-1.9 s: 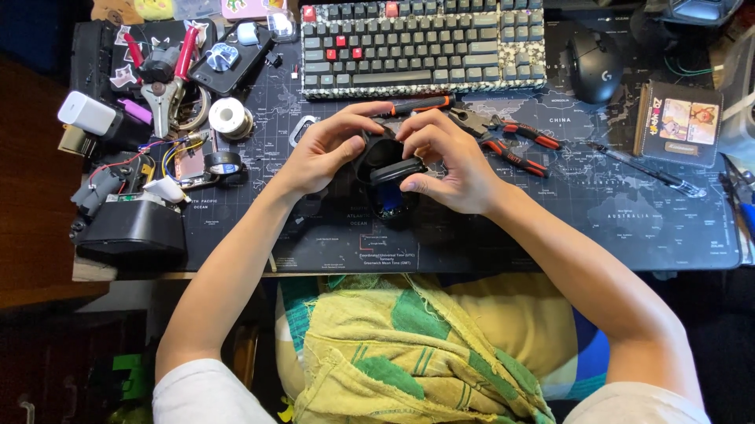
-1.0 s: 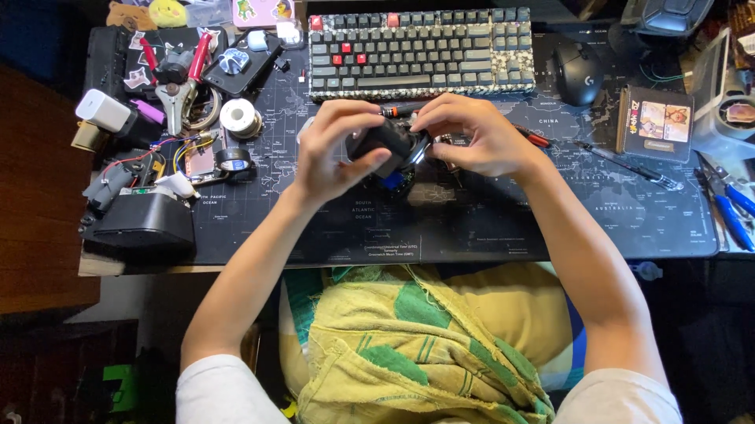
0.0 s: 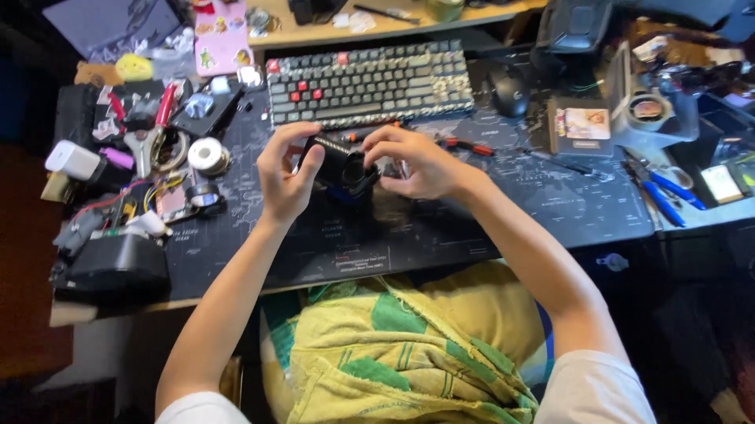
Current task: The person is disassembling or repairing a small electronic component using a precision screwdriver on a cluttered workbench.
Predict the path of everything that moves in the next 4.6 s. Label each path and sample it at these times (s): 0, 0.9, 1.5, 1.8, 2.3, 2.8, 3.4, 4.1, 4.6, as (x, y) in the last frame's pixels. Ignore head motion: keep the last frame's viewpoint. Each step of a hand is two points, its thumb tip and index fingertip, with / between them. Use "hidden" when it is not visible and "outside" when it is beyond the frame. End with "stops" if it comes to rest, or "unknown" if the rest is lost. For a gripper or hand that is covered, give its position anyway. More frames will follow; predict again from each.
left hand: (319, 143)/(317, 129) (316, 155)/(318, 142) (315, 153)/(319, 142) (313, 152)/(319, 141) (315, 148)/(320, 139) (317, 151)/(321, 142) stops
right hand: (380, 179)/(364, 167) (365, 197)/(354, 178) (369, 198)/(352, 157) (372, 168)/(357, 167) (372, 162)/(375, 169) (373, 163)/(367, 170) (365, 181)/(363, 185) (376, 147)/(370, 154) (405, 110)/(398, 118)

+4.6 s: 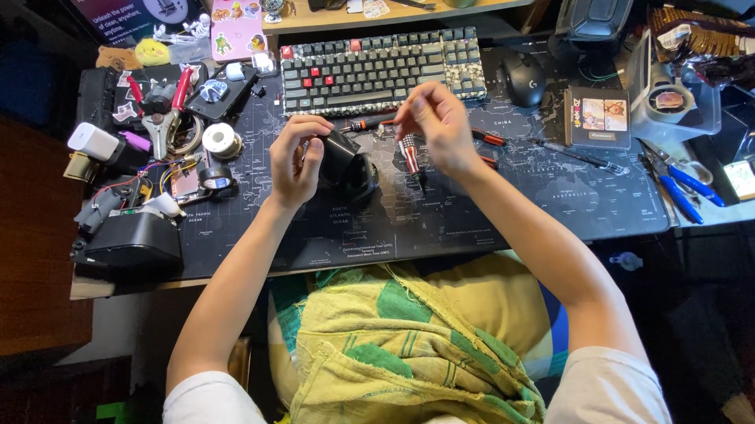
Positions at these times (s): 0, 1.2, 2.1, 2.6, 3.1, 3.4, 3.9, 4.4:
left hand: (316, 135)/(328, 131) (316, 130)/(326, 126) (308, 118)/(320, 117) (308, 124)/(324, 128) (307, 121)/(325, 128) (304, 122)/(324, 131) (290, 113)/(317, 122) (284, 113)/(312, 122)
right hand: (414, 96)/(406, 104) (391, 129)/(383, 127) (385, 144)/(383, 132) (381, 163)/(384, 159) (384, 133)/(386, 131) (379, 130)/(382, 126) (373, 141)/(377, 137) (396, 110)/(398, 113)

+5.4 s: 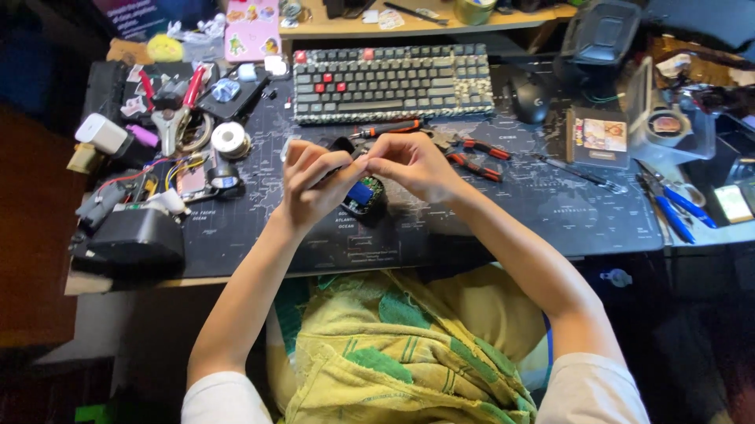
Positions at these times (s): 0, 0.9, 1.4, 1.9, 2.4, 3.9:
left hand: (363, 157)/(363, 164) (300, 307)/(311, 310) unknown
right hand: (360, 166)/(359, 168) (425, 110)/(409, 105) (427, 98)/(415, 90) (430, 91)/(420, 79) (419, 100)/(408, 92) (373, 177)/(364, 171)

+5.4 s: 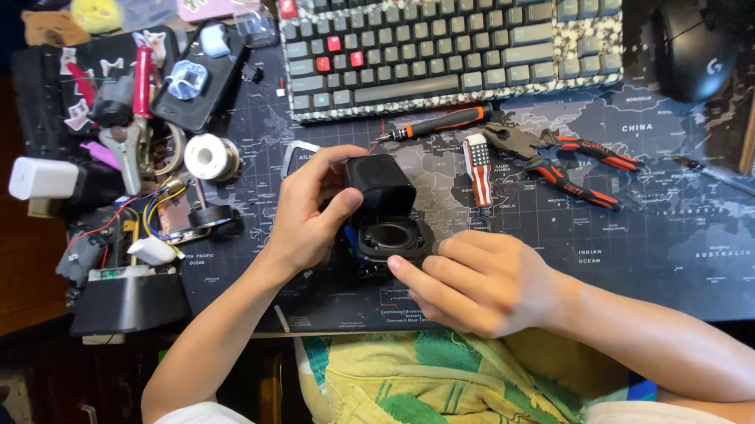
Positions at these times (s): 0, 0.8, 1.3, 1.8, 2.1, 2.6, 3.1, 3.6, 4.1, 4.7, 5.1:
small black cube speaker, opened: (382, 210) (379, 204) (388, 215) (401, 230) (405, 234) (398, 231) (398, 216) (395, 228) stops
orange and black precision screwdriver: (431, 122) (431, 122) (431, 122) (431, 122) (431, 122) (431, 122) (438, 117) (424, 126) (440, 112) (410, 172) (478, 126)
left hand: (364, 190)/(365, 152) (350, 180)/(357, 152) (382, 243)/(370, 178) (396, 271)/(382, 207) (398, 277)/(384, 209) (392, 273)/(383, 196) (399, 265)/(386, 171) (385, 279)/(365, 146) (390, 261)/(382, 147) (359, 207)/(364, 203) (290, 38)/(291, 48)
right hand: (417, 290)/(395, 269) (411, 265)/(393, 243) (428, 249)/(421, 200) (416, 268)/(405, 194) (419, 275)/(408, 203) (532, 142)/(506, 104) (468, 135)/(466, 118) (445, 137)/(445, 123) (454, 140)/(455, 139) (423, 208)/(422, 204) (477, 164)/(481, 155)

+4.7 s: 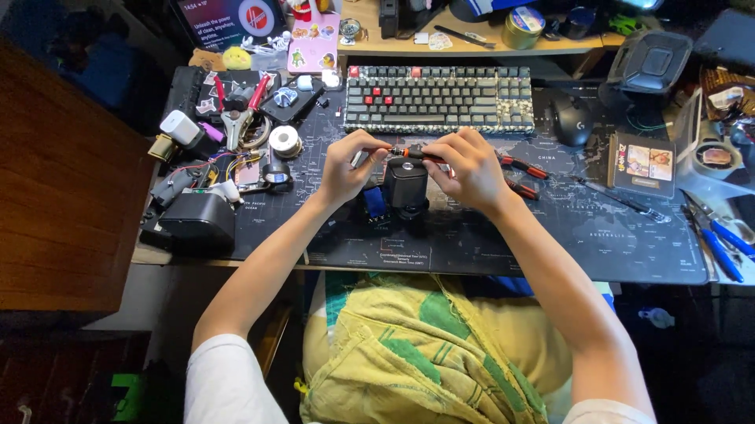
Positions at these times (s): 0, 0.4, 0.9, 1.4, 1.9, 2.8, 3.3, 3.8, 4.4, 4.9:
orange and black precision screwdriver: (415, 154) (457, 132) (470, 128) (470, 130) (473, 130) (474, 130) (476, 128) (460, 124) (451, 134) (451, 138)
left hand: (388, 149)/(391, 147) (367, 66)/(366, 71) (375, 29)/(368, 34) (369, 33)/(360, 36) (362, 38)/(355, 44) (353, 44)/(359, 43) (366, 48)/(360, 53) (419, 116)/(421, 118) (415, 123)/(416, 126) (421, 129)/(422, 130)
right hand: (424, 158)/(423, 152) (455, 136)/(457, 130) (467, 131)/(472, 123) (468, 134)/(472, 125) (470, 132)/(473, 125) (471, 132)/(475, 124) (475, 129)/(477, 123) (473, 127)/(470, 123) (462, 137)/(460, 131) (459, 139)/(456, 134)

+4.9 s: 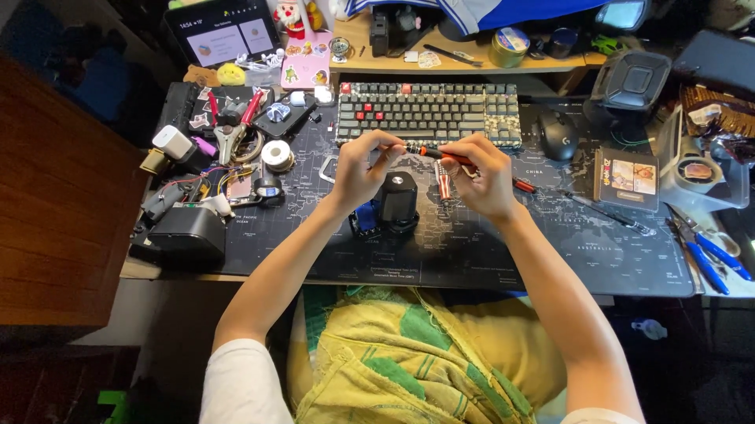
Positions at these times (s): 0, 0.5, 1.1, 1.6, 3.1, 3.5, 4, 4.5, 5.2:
orange and black precision screwdriver: (434, 153) (479, 141) (465, 162) (460, 166) (439, 165) (438, 163) (449, 182) (454, 216) (443, 163)
left hand: (404, 145)/(405, 146) (401, 196)/(393, 154) (410, 209)/(397, 172) stops
right hand: (440, 154)/(438, 149) (476, 136)/(494, 129) (454, 160)/(476, 143) (448, 165)/(471, 146) (425, 174)/(438, 152) (424, 177)/(438, 155) (442, 191)/(462, 181) (446, 221)/(470, 225) (439, 169)/(447, 155)

